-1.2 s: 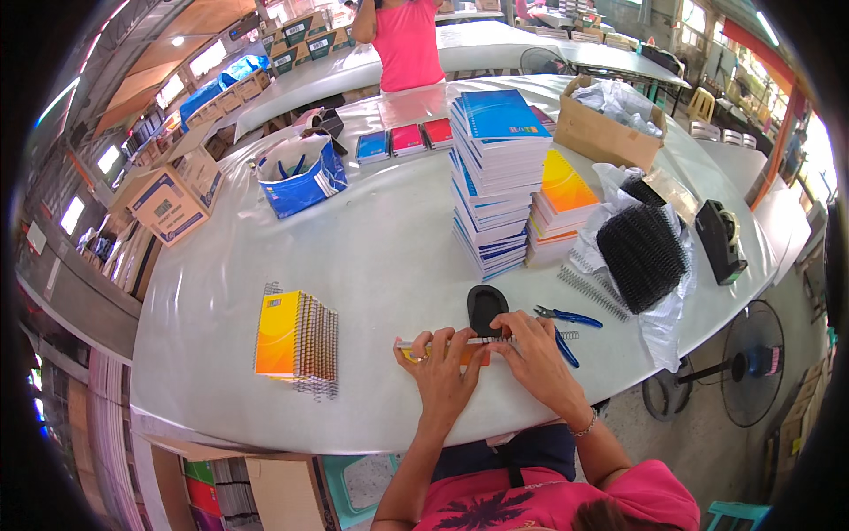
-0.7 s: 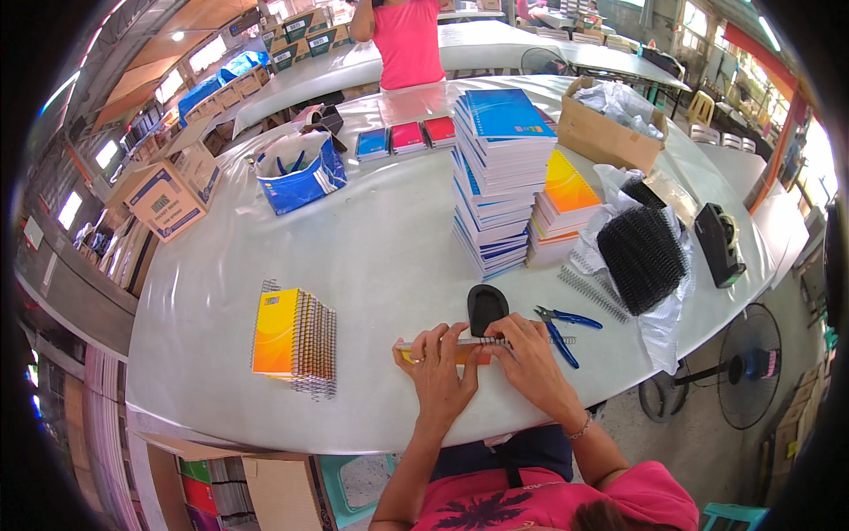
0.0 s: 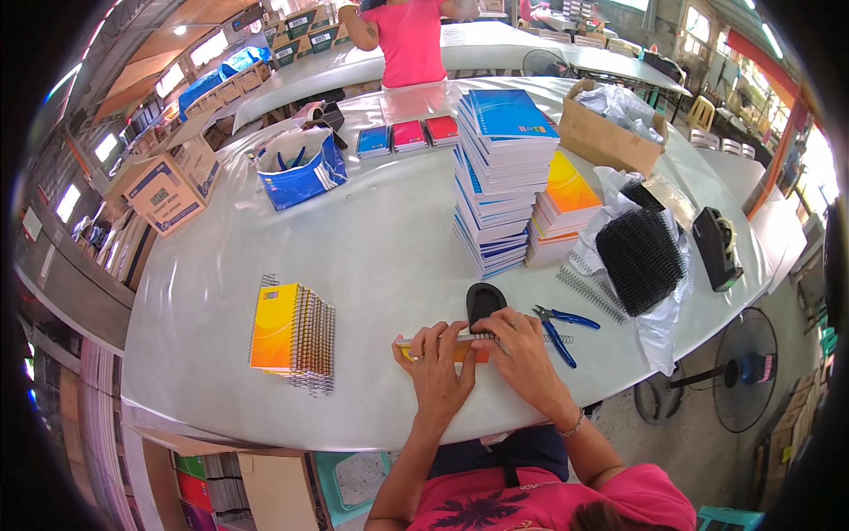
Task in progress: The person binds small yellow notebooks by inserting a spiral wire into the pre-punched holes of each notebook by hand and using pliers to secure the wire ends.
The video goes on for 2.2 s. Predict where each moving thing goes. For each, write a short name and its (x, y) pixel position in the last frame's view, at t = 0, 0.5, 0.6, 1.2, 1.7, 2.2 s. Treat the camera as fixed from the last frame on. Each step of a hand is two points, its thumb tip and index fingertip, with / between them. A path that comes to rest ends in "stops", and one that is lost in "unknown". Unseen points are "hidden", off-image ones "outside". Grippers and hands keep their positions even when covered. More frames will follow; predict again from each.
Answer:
small yellow notebook: (447, 349) (448, 349) (451, 349) (462, 353) stops
black spiral wire: (494, 337) (488, 337) (486, 335) (503, 345) (509, 357) (511, 358)
black rubber pad: (486, 305) (486, 305) (486, 305) (487, 309) (493, 309) (503, 329)
left hand: (472, 349)/(462, 325) (470, 348)/(462, 326) (467, 347)/(457, 326) (474, 352)/(451, 337) (482, 364)/(461, 344) (481, 363)/(455, 343)
right hand: (482, 343)/(481, 331) (478, 345)/(480, 332) (479, 343)/(480, 333) (502, 326)/(499, 303) (498, 340)/(493, 312) (516, 354)/(507, 340)

